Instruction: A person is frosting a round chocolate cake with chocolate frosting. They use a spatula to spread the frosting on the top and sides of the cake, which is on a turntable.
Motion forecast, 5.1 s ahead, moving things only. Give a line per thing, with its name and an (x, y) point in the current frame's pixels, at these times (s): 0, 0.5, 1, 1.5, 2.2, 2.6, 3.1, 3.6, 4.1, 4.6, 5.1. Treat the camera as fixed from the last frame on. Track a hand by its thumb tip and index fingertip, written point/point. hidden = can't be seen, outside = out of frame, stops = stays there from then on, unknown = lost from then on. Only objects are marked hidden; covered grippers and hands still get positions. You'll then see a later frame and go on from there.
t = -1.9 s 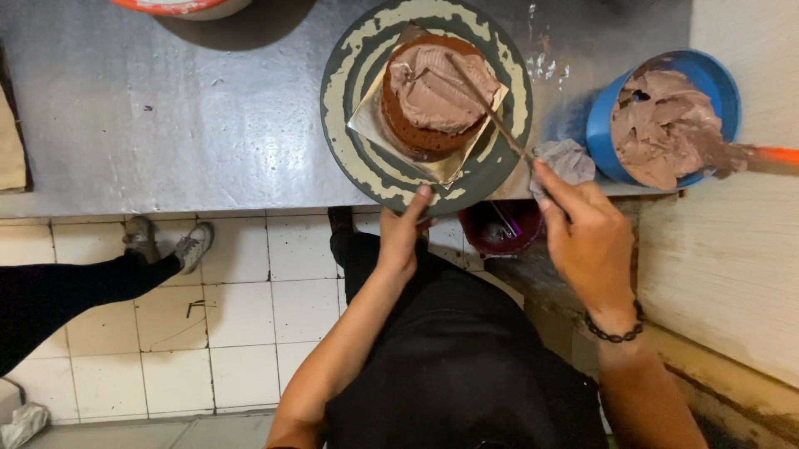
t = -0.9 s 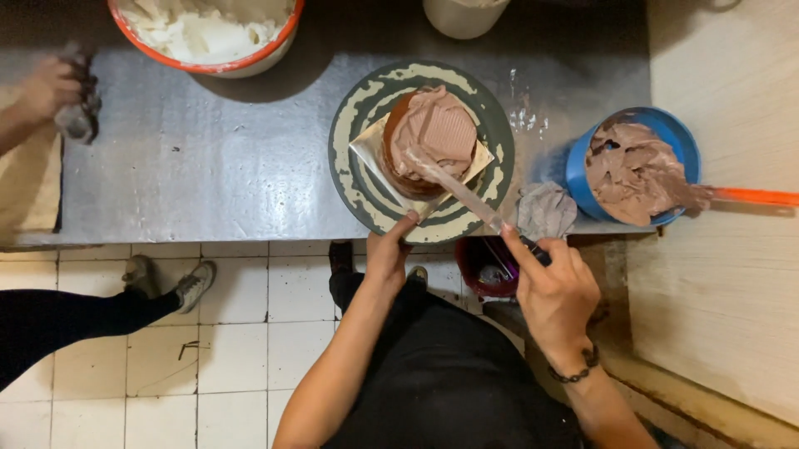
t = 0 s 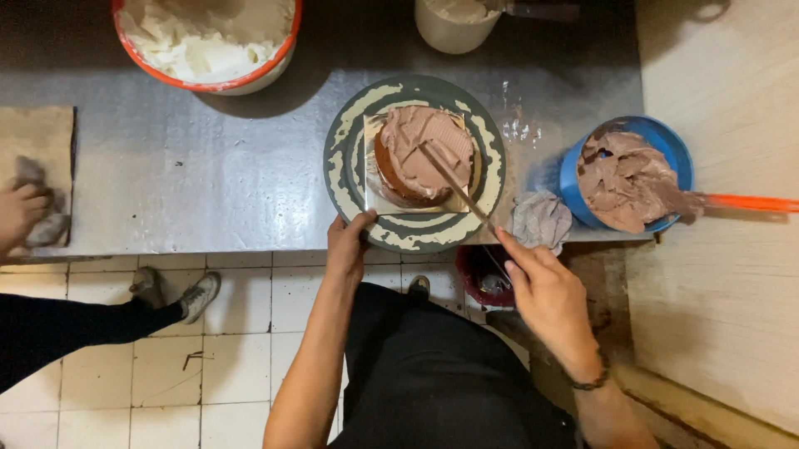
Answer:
left hand: (380, 210)/(369, 204) (401, 225)/(390, 225) (345, 183)/(326, 180) (365, 202)/(349, 189) (351, 200)/(341, 191) (375, 227)/(370, 222) (365, 223)/(359, 212) (352, 215)/(354, 209) (365, 228)/(365, 225) (421, 260)/(423, 257) (403, 247)/(403, 251)
right hand: (512, 268)/(498, 234) (526, 273)/(502, 247) (508, 271)/(492, 239) (516, 268)/(502, 237) (527, 274)/(513, 243) (529, 271)/(508, 246) (518, 270)/(505, 238) (520, 271)/(507, 239) (534, 273)/(508, 248) (520, 267)/(508, 236) (512, 270)/(500, 237)

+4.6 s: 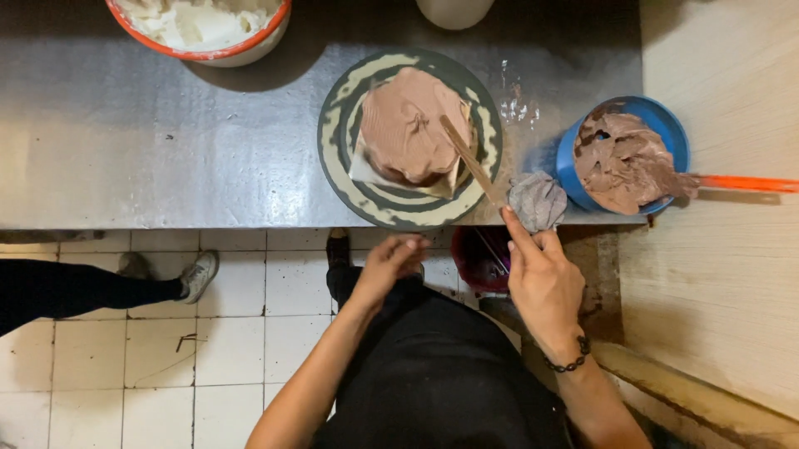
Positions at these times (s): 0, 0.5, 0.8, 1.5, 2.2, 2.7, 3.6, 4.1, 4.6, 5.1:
metal icing spatula with black handle: (491, 190) (484, 195) (478, 195) (472, 192) (470, 196) (464, 196) (623, 229) (672, 268) (684, 234) (632, 235)
left hand: (416, 238)/(418, 236) (398, 225)/(399, 231) (417, 233)/(419, 235) (351, 194)/(355, 198) (449, 257)/(452, 254) (449, 266)/(453, 261) (383, 229)/(386, 207) (366, 232)/(374, 224) (342, 219)/(337, 199) (361, 217)/(358, 201)
right hand: (515, 244)/(504, 213) (507, 248)/(496, 214) (501, 249)/(490, 216) (494, 250)/(485, 213) (488, 249)/(479, 213) (482, 250)/(475, 210) (601, 275)/(626, 249) (673, 325)/(693, 320) (704, 241)/(696, 238) (648, 253)/(642, 246)

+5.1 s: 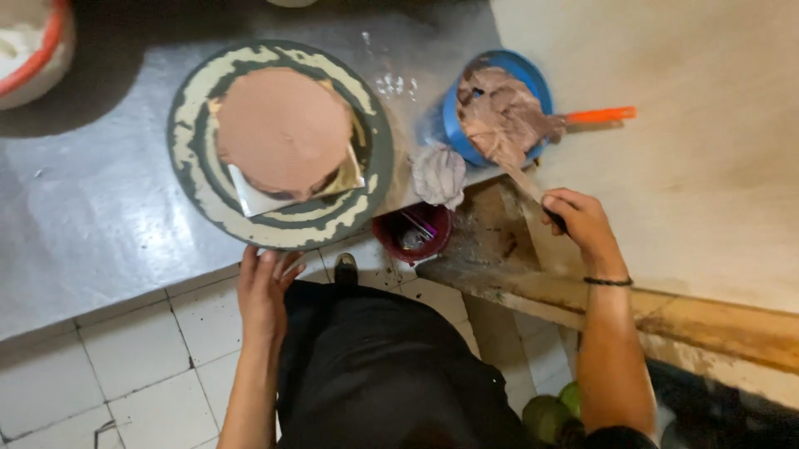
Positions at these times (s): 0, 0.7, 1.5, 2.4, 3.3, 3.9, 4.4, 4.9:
metal icing spatula with black handle: (529, 188) (394, 69) (205, 162) (490, 99) (570, 154) (550, 144) (284, 137) (215, 153)
worn green cake turntable: (281, 146) (295, 148) (293, 149) (311, 152) (279, 140) (283, 143) (282, 154) (291, 148)
round chocolate cake on gold board: (283, 132) (309, 126) (310, 131) (318, 130) (275, 126) (289, 125) (300, 127) (312, 125)
left hand: (268, 251)/(259, 230) (281, 235)/(280, 216) (237, 217)/(245, 200) (225, 241)/(257, 212) (305, 290)/(310, 280) (288, 248)/(279, 232) (272, 234)/(270, 212) (288, 225)/(282, 210)
right hand: (546, 201)/(539, 196) (453, 55)/(425, 45) (223, 140)/(223, 130) (482, 14)/outside (584, 149)/(575, 152) (582, 165)/(575, 162) (326, 85)/(286, 109) (239, 121)/(235, 134)

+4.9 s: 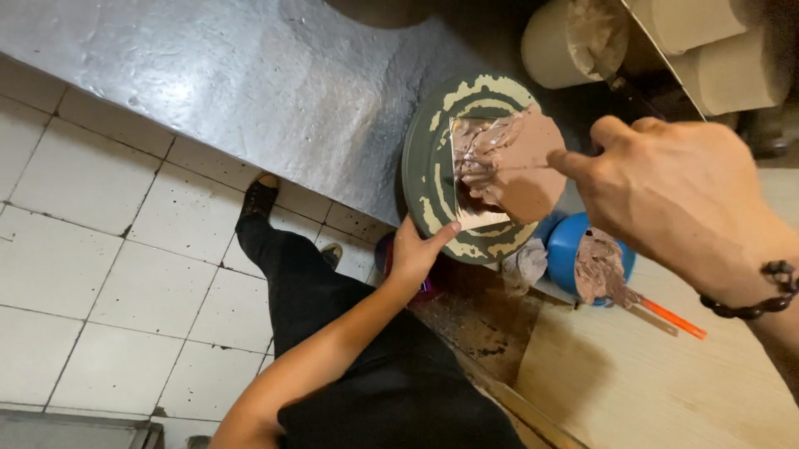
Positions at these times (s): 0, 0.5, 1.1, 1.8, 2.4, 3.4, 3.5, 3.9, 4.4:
metal icing spatula with black handle: (539, 163) (535, 158) (539, 179) (542, 172) (535, 188) (615, 342) (610, 341) (609, 323) (596, 215)
round chocolate cake on gold board: (512, 168) (513, 166) (512, 170) (512, 173) (507, 175) (503, 166) (501, 164) (494, 165) (510, 174)
left hand: (456, 225)/(436, 205) (464, 226)/(453, 210) (455, 218)/(447, 203) (441, 196)/(430, 182) (461, 237)/(458, 228) (427, 215)/(408, 185) (426, 217)/(408, 187) (428, 233)/(420, 221) (454, 226)/(443, 208)
right hand: (606, 170)/(570, 166) (567, 158)/(594, 154) (597, 176)/(583, 163) (611, 174)/(593, 178) (579, 198)/(580, 208) (630, 361)/(621, 351) (627, 361)/(613, 351) (618, 349)/(607, 335) (672, 231)/(633, 208)

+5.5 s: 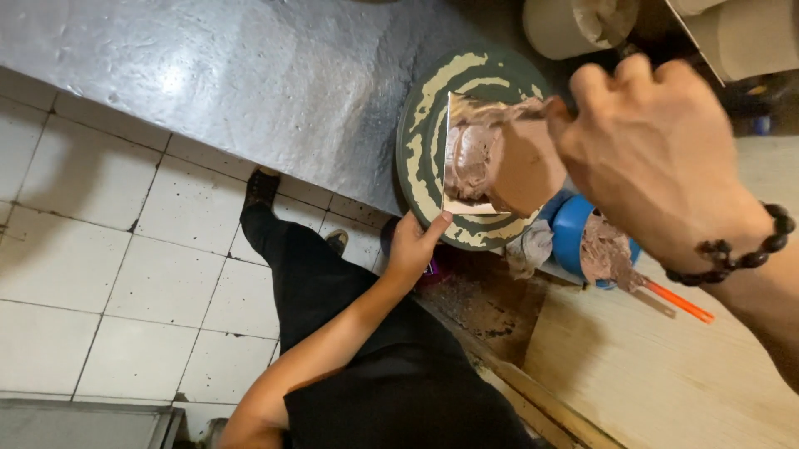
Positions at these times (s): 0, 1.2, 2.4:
metal icing spatula with black handle: (544, 114) (572, 183) (626, 304)
round chocolate cake on gold board: (509, 156) (514, 156) (488, 142)
left hand: (447, 215)/(444, 202) (439, 215)/(436, 202) (412, 209)/(403, 199)
right hand: (570, 127)/(572, 99) (597, 166)/(649, 206) (634, 324)/(624, 312)

